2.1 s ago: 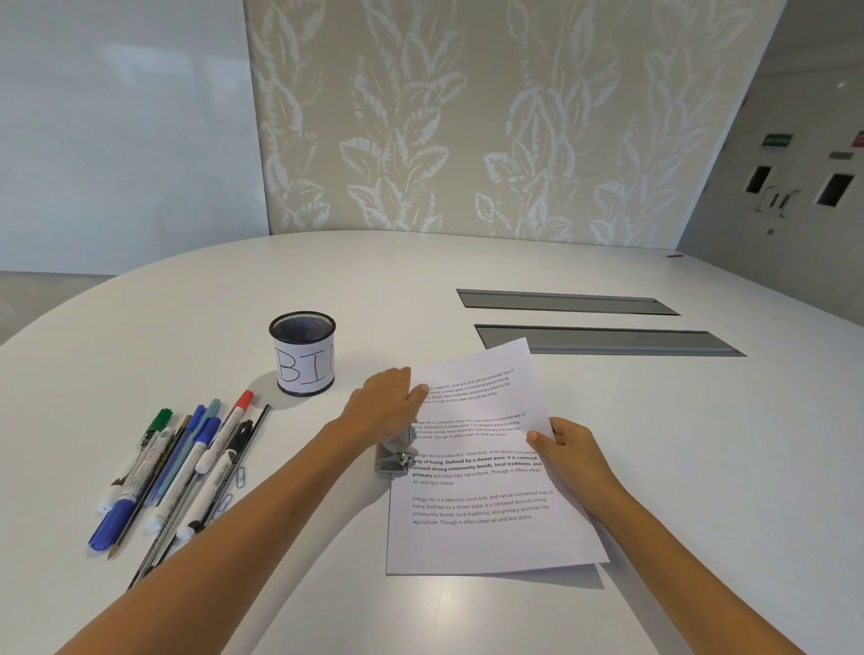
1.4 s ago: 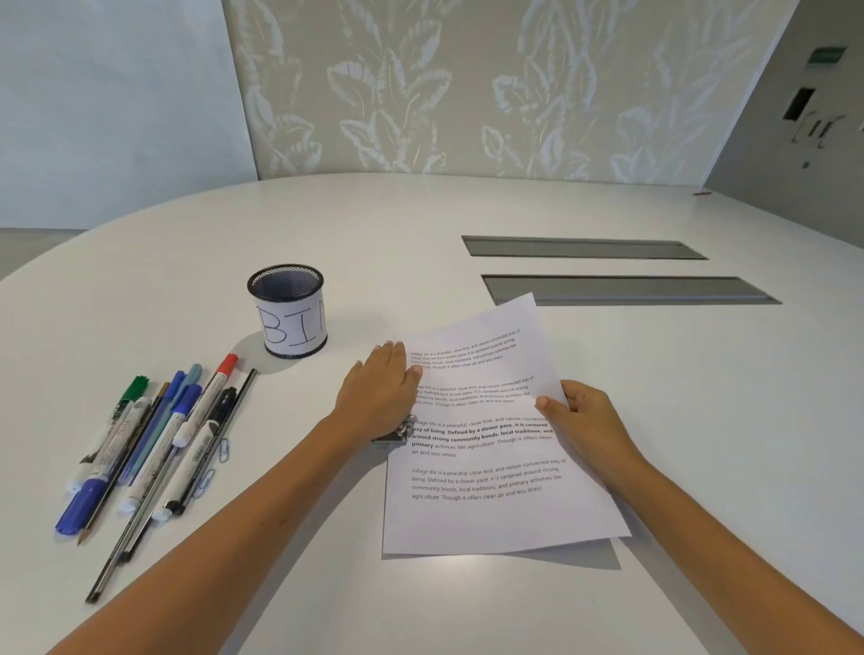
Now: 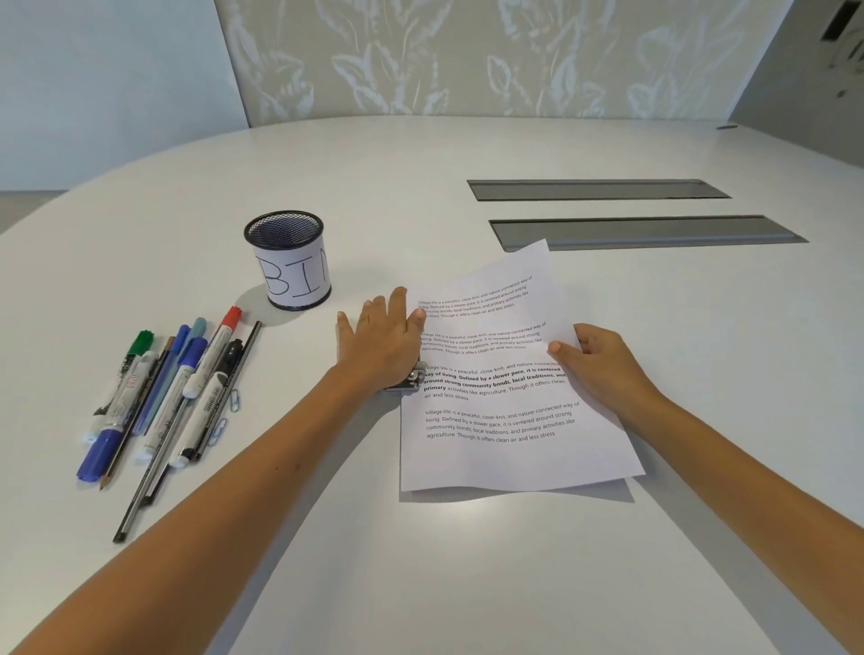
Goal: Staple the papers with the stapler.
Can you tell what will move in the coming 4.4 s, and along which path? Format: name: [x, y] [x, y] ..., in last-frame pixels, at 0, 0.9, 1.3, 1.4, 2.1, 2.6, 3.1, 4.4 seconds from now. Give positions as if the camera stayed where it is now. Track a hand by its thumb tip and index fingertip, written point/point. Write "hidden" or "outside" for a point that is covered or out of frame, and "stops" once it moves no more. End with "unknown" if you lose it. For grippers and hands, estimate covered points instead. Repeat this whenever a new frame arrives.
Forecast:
printed white paper sheets: [499, 375] [501, 375] [520, 374] [523, 375] [583, 227] [600, 258] [599, 257] [637, 190]
grey metal hole punch (stapler): [401, 367] [385, 365] stops
left hand: [415, 310]/[401, 292] [401, 324]/[399, 319] [396, 325]/[395, 312] [399, 319]/[396, 303] [510, 232]/[532, 221] [524, 280]/[542, 271] [519, 302]/[531, 287] [504, 174]/[529, 168]
right hand: [553, 344]/[552, 351] [553, 344]/[551, 352] [574, 347]/[568, 351] [578, 346]/[569, 346] [683, 226]/[670, 208] [628, 301]/[623, 288] [610, 317]/[608, 300] [793, 206]/[768, 185]

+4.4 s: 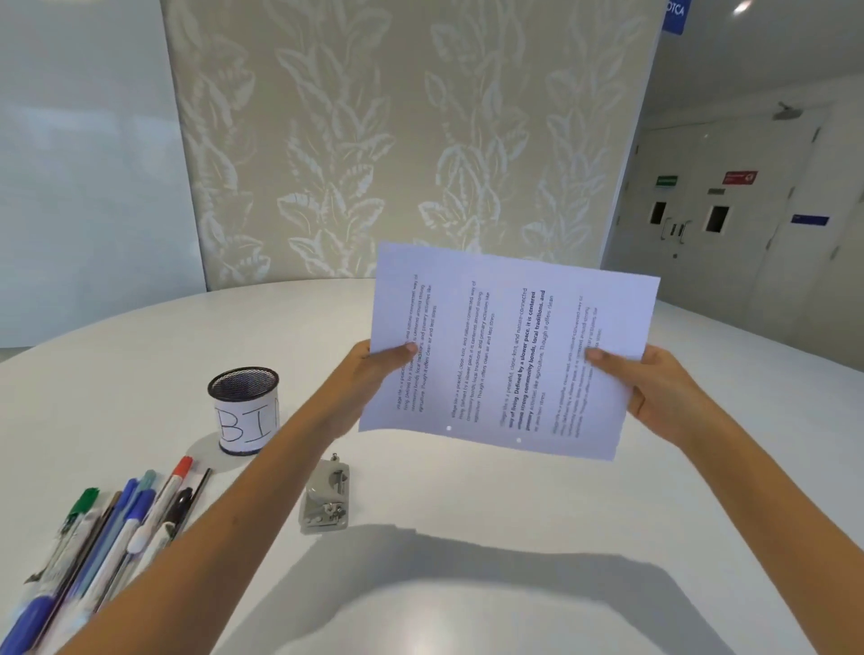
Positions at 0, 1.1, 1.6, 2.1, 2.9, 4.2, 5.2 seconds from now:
printed white paper sheets: [502, 351] [500, 402] [480, 399] [515, 379] [507, 457] [509, 456] [527, 451]
left hand: [416, 344]/[432, 340] [411, 388]/[419, 387] [410, 356]/[412, 358] [408, 396]/[407, 401] [460, 447]/[446, 432] [470, 442]/[457, 449] [398, 435]/[398, 409]
right hand: [593, 358]/[579, 344] [574, 408]/[614, 390] [533, 353]/[544, 362] [576, 373]/[575, 386] [570, 437]/[590, 452] [575, 440]/[571, 439] [463, 437]/[463, 416]

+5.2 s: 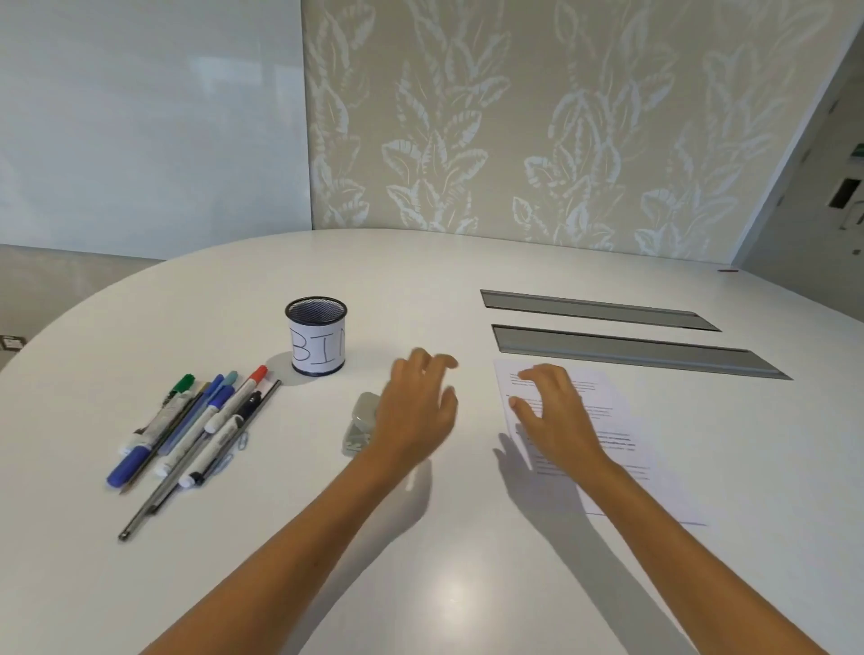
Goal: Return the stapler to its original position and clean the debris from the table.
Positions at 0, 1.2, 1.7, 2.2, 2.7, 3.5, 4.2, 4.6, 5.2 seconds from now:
grey metal hole punch (stapler): [363, 424] [349, 383] [340, 426] [339, 415] [339, 409] [345, 375] [339, 420] [333, 417] [322, 411]
tiny white paper scrap: hidden [386, 411] [386, 411] [386, 411] [386, 411] [386, 411] [386, 411] [386, 411] [376, 428]
left hand: [446, 385]/[451, 360] [348, 363]/[355, 368] [342, 380]/[341, 385] [335, 375]/[332, 381] [337, 369]/[333, 371] [345, 361]/[347, 365] [344, 377]/[340, 374] [333, 379]/[318, 371] [353, 459]/[362, 448]
right hand: [516, 402]/[521, 381] [426, 427]/[431, 422] [425, 426]/[419, 424] [424, 418]/[421, 410] [409, 408]/[401, 402] [412, 406]/[408, 401] [415, 412]/[404, 409] [418, 411]/[405, 404] [399, 436]/[382, 424]

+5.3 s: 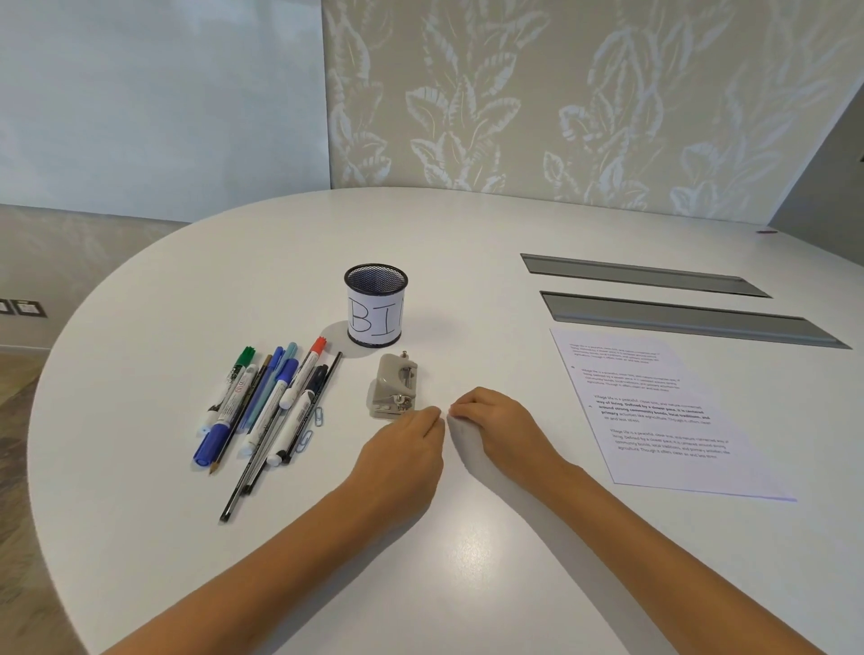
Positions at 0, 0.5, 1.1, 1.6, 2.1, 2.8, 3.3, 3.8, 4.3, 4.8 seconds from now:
tiny white paper scrap: [451, 411] [454, 421] [462, 437] [470, 427] [503, 389] [399, 256] [377, 259] hidden hidden hidden
left hand: [433, 448]/[437, 420] [433, 457]/[433, 424] [437, 456]/[438, 422] [439, 448]/[440, 410] [437, 457]/[436, 422] [255, 300]/[270, 298] [258, 320]/[274, 308] [257, 321]/[271, 309] [252, 326]/[267, 315] [243, 332]/[260, 322]
right hand: [475, 421]/[450, 408] [477, 430]/[455, 414] [473, 431]/[457, 432] [487, 425]/[469, 426] [500, 395]/[500, 389] [398, 265]/[395, 258] [390, 263]/[380, 259] [404, 252]/[399, 250] [492, 420]/[484, 420] [487, 438]/[479, 442]

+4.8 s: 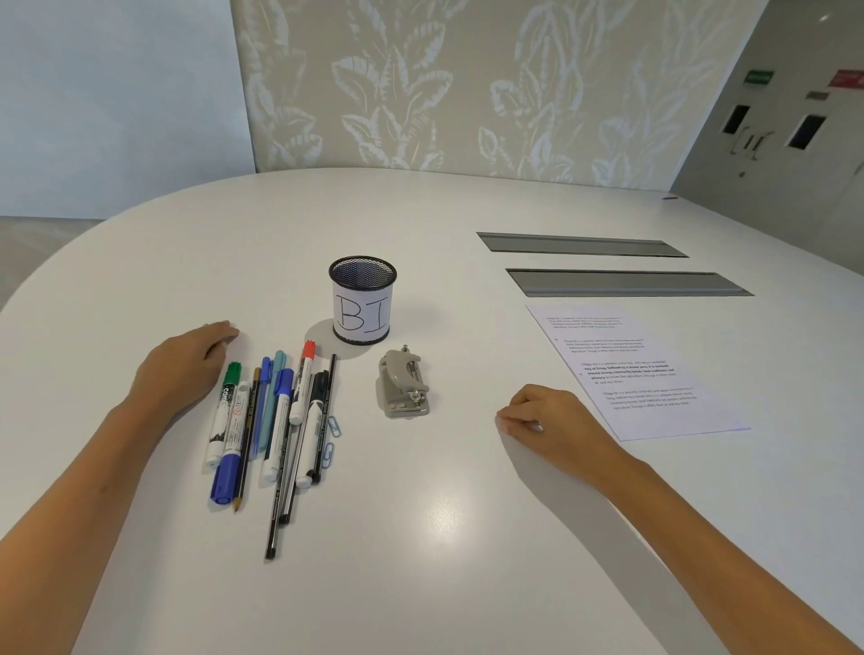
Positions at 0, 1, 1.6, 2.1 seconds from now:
tiny white paper scrap: [499, 416] [495, 338] [377, 251] hidden
right hand: [506, 420]/[497, 424] [490, 331]/[488, 336] [388, 245]/[382, 254] [379, 238]/[369, 241]

